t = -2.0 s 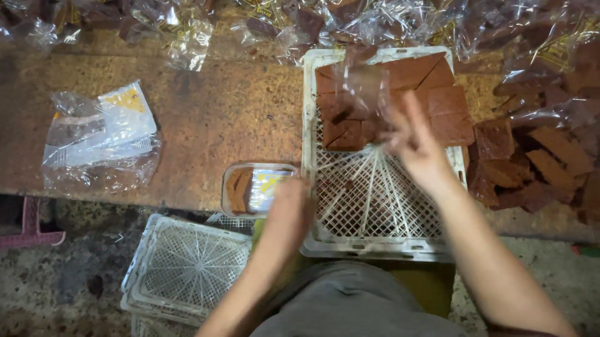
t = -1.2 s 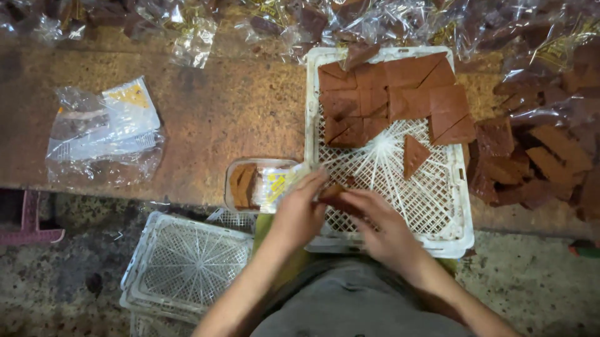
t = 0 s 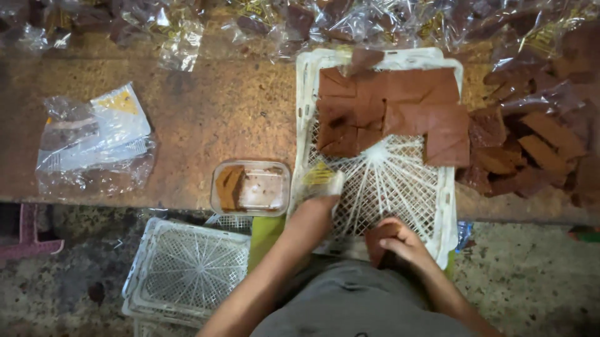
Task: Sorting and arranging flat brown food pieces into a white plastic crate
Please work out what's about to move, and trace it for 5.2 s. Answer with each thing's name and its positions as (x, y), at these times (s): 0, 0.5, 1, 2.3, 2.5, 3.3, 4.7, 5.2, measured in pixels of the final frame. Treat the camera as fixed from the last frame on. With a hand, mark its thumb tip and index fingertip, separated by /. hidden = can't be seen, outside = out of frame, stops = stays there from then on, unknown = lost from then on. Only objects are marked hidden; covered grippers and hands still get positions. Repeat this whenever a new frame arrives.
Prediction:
thin bunch of yellow-printed wrappers: (320, 182) (331, 183) (325, 181) (327, 187) (328, 187) (330, 180) (340, 189) (336, 194)
brown food wedge: (378, 242) (375, 196) (371, 200) (370, 228) (436, 102) hidden hidden hidden
brown food wedge: hidden hidden hidden hidden hidden (419, 170) (400, 173) (378, 162)
left hand: (329, 212)/(338, 204) (339, 207)/(344, 194) (358, 209)/(379, 177) (393, 265)/(429, 239) (377, 215)/(369, 190) (340, 200)/(335, 195) (339, 191)/(350, 179) (379, 209)/(396, 184)
right hand: (381, 242)/(379, 224) (388, 212)/(385, 193) (391, 226)/(374, 206) (400, 237)/(398, 249) (434, 165)/(430, 139) (437, 200)/(448, 190) (403, 183)/(413, 163) (386, 177)/(390, 161)

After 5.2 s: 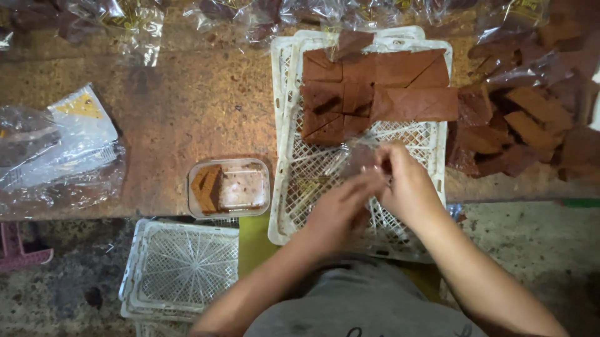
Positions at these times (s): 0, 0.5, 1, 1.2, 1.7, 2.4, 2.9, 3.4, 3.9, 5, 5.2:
thick stack of yellow-printed wrappers: (83, 117) (83, 117) (83, 117) (83, 117) (83, 117) (83, 117) (83, 117) (83, 117) (96, 124) (144, 255) (126, 212)
clear plastic bag with white label: (56, 164) (56, 164) (56, 164) (56, 164) (56, 164) (56, 164) (56, 164) (56, 164) (65, 162) (169, 224) (172, 178)
thin bunch of yellow-printed wrappers: (322, 195) (319, 200) (317, 205) (307, 204) (286, 196) (272, 200) (301, 198) (332, 202) hidden hidden hidden
brown food wedge: hidden (389, 102) (397, 186) (397, 186) (397, 186) (398, 182) (384, 200) (331, 183) hidden hidden hidden
left hand: (366, 209)/(381, 184) (339, 203)/(333, 190) (321, 216)/(325, 214) (307, 215)/(312, 213) (283, 208)/(287, 205) (275, 211)/(277, 204) (313, 231)/(326, 195) (333, 259)/(368, 234) (68, 171)/(62, 168) (119, 281)/(121, 275) (119, 245)/(124, 237)
right hand: (372, 175)/(375, 158) (371, 114)/(391, 103) (534, 148)/(526, 149) (561, 124)/(568, 126) (498, 161)/(496, 144) (415, 182)/(409, 173) (388, 215)/(400, 198) (368, 215)/(344, 170) (435, 171)/(451, 143) (400, 194)/(392, 179) (372, 191)/(364, 174)

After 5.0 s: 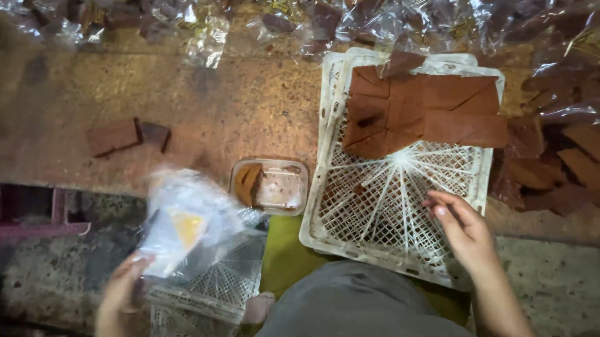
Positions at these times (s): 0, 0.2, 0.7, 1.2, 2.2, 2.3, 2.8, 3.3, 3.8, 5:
thick stack of yellow-printed wrappers: (176, 239) (167, 196) (222, 103) (362, 188) (435, 205) (436, 204) (391, 210) (372, 255) (401, 229) hidden
clear plastic bag with white label: (202, 213) (210, 171) (252, 98) (173, 89) stops
dark brown triangular piece: (156, 136) (156, 136) (156, 136) (156, 136) (72, 148) (81, 88) (173, 111) stops
left hand: (152, 260)/(154, 254) (158, 225)/(162, 219) (211, 138)/(212, 139) (294, 182)/(293, 172) (83, 148)/(59, 141) (106, 109)/(87, 97) (304, 169)/(319, 158) (351, 222)/(399, 238) (407, 262)/(405, 239) (302, 239)/(304, 233)
right hand: (437, 209)/(429, 194) (409, 203)/(401, 185) (362, 220)/(353, 205) (371, 192)/(370, 191) (444, 211)/(445, 199) (443, 209)/(446, 192) (400, 211)/(402, 201) (390, 214)/(374, 195) (405, 225)/(402, 193) (505, 209)/(503, 216)

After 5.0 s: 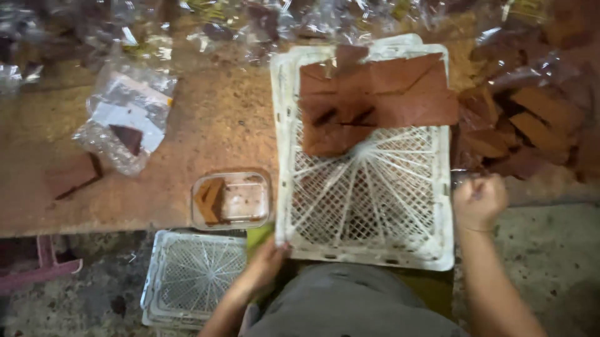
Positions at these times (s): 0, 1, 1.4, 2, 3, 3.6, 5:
thick stack of yellow-printed wrappers: hidden (248, 204) (243, 198) (247, 190) stops
brown food wedge: hidden hidden hidden (342, 181) (302, 198) (299, 201) hidden
brown food wedge: hidden hidden hidden (339, 167) (339, 167) (339, 167) (314, 190)
left hand: (282, 246)/(284, 239) (263, 218)/(262, 193) (229, 223)/(218, 212) (271, 192)/(268, 187) (278, 206)/(281, 191) (266, 204)/(279, 179) (283, 205)/(297, 179)
right hand: (476, 181)/(475, 189) (293, 207)/(290, 217) (273, 191)/(274, 173) (341, 192)/(344, 185) (319, 208)/(318, 185) (327, 230)/(310, 212) (316, 209)/(300, 190)

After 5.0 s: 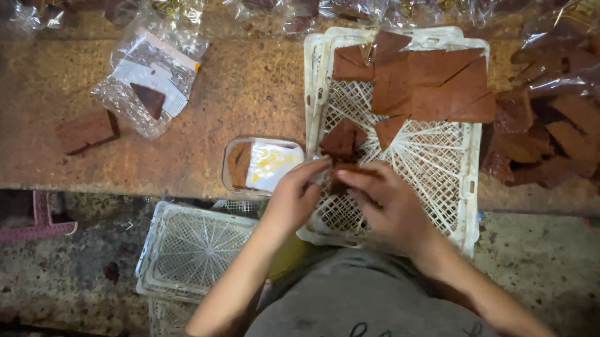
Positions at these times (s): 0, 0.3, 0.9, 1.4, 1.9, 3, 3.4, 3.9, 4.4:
brown food wedge: (388, 130) (388, 130) (373, 138) (349, 152) hidden hidden hidden hidden hidden
brown food wedge: (339, 139) (339, 139) (339, 139) (339, 139) (348, 147) (331, 168) hidden hidden hidden
brown food wedge: hidden hidden hidden hidden hidden (367, 165) (372, 166) (325, 177) hidden
brown food wedge: hidden hidden hidden hidden (353, 179) (391, 188) stops
left hand: (313, 186)/(330, 162) (349, 206)/(372, 184) (304, 191)/(311, 178) (323, 191)/(326, 172) (301, 190)/(294, 191) (346, 204)/(367, 176) (302, 190)/(297, 190) (320, 191)/(327, 157) (299, 195)/(299, 190)
right hand: (350, 193)/(338, 171) (360, 186)/(344, 171) (377, 157)/(363, 132) (357, 152)/(340, 135) (362, 193)/(361, 175) (344, 203)/(345, 174) (368, 162)/(366, 142) (341, 195)/(323, 169) (389, 100)/(409, 90)

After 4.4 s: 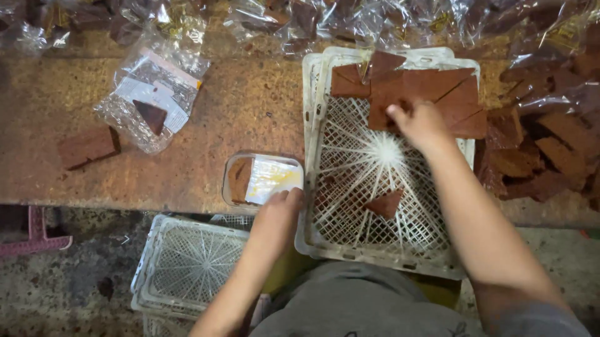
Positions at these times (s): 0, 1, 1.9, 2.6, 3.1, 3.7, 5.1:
brown food wedge: (384, 115) (336, 175) hidden hidden hidden hidden hidden
brown food wedge: hidden (389, 133) (316, 184) hidden hidden hidden hidden
brown food wedge: hidden (418, 118) (418, 118) (424, 118) (322, 178) hidden hidden
brown food wedge: hidden hidden hidden hidden (421, 141) (401, 152) hidden
left hand: (298, 209)/(298, 204) (323, 200)/(323, 165) (305, 203)/(311, 177) (302, 204)/(298, 206) (334, 211)/(346, 174) (292, 207)/(297, 201) (337, 206)/(347, 173)
right hand: (384, 116)/(403, 106) (336, 201)/(324, 186) (328, 199)/(317, 178) (404, 149)/(415, 135) (352, 200)/(348, 195) (391, 157)/(400, 138) (348, 210)/(336, 189)

